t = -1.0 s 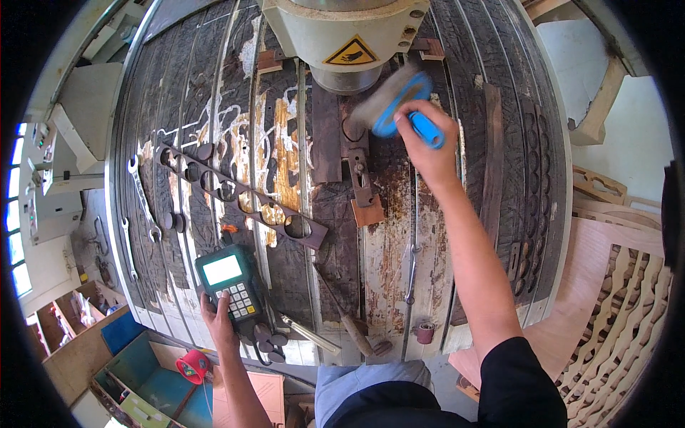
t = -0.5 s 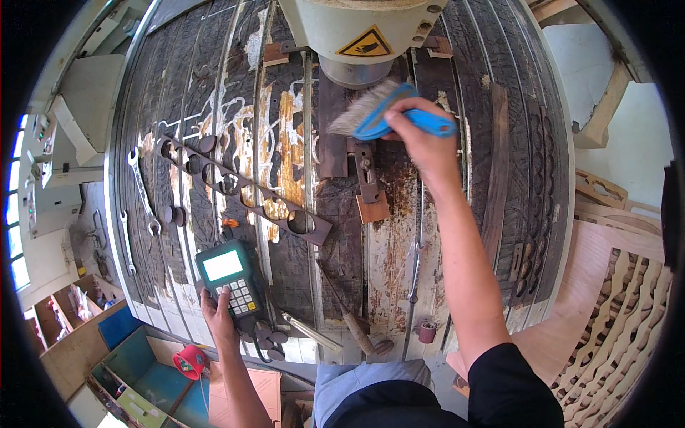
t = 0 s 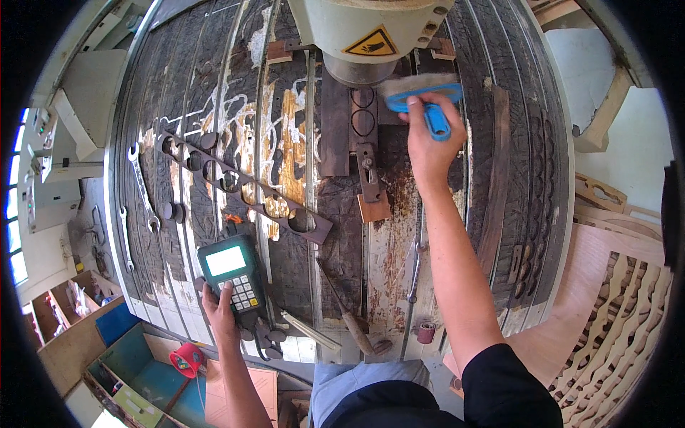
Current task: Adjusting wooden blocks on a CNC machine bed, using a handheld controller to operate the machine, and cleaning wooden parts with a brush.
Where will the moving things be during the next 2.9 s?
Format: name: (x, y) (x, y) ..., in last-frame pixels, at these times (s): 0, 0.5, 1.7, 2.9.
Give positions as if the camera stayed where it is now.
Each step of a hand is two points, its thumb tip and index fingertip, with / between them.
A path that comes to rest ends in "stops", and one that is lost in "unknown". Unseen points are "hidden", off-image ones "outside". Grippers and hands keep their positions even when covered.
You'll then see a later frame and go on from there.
blue hand brush: (425, 100) (432, 107) (428, 211) (428, 211)
green handheld CNC controller: (232, 277) (231, 276) (208, 290) (207, 249)
left hand: (224, 284)/(218, 275) (225, 284)/(219, 275) (200, 300)/(197, 288) (209, 260)/(200, 252)
right hand: (407, 100)/(414, 100) (413, 119)/(416, 119) (402, 284)/(400, 244) (376, 349)/(385, 323)

